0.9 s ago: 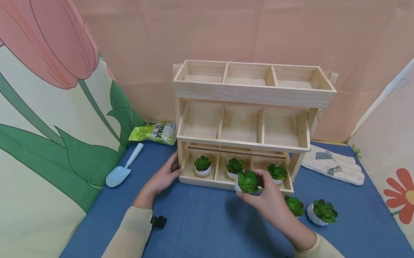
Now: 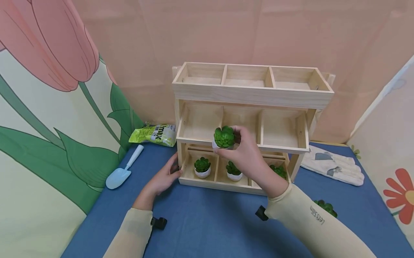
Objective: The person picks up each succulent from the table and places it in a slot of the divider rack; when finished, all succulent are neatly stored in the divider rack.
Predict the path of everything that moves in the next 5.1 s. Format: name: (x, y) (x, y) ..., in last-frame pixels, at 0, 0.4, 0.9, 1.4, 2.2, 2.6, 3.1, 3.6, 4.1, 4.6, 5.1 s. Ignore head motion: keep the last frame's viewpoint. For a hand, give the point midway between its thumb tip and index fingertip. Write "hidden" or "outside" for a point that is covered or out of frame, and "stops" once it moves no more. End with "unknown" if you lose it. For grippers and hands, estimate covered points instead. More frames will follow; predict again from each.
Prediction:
small succulent in white pot: (224, 139) (209, 124) (193, 125) (194, 125) (196, 129) stops
right hand: (219, 140) (204, 126) (192, 124) (191, 126) (197, 124) (221, 127) (253, 149) (285, 171) (299, 191) (296, 204) (292, 207)

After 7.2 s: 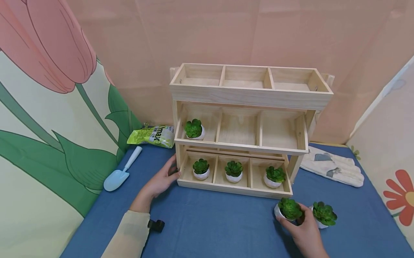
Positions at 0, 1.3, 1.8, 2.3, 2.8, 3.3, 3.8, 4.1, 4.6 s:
succulent in round white pot: (288, 211) (286, 163) (277, 140) (270, 127) (253, 121) (244, 120) (237, 122) (233, 126) (236, 133)
right hand: (284, 208) (280, 162) (272, 141) (266, 127) (249, 122) (238, 121) (230, 122) (228, 125) (231, 129)

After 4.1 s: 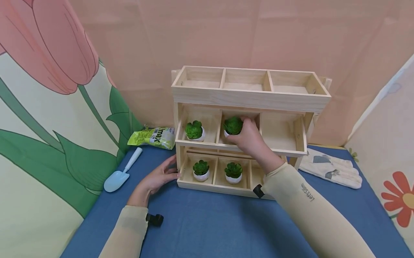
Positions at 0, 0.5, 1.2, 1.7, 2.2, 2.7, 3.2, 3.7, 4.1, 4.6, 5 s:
right hand: (228, 126) (231, 131) (274, 139) (310, 166) (333, 182) (338, 198) (330, 210) (320, 212) (314, 212) stops

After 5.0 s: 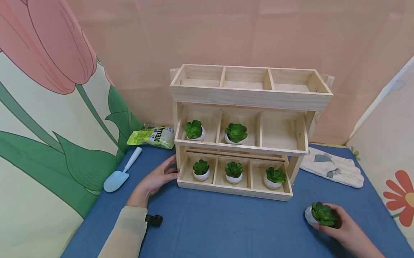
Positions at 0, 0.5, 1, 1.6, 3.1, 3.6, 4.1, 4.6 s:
succulent in faceted white pot: (320, 215) (323, 213) (329, 204) (323, 178) (281, 130) (277, 132) (276, 137) (276, 138)
right hand: (315, 213) (317, 210) (322, 200) (315, 177) (277, 130) (274, 131) (271, 134) (273, 130)

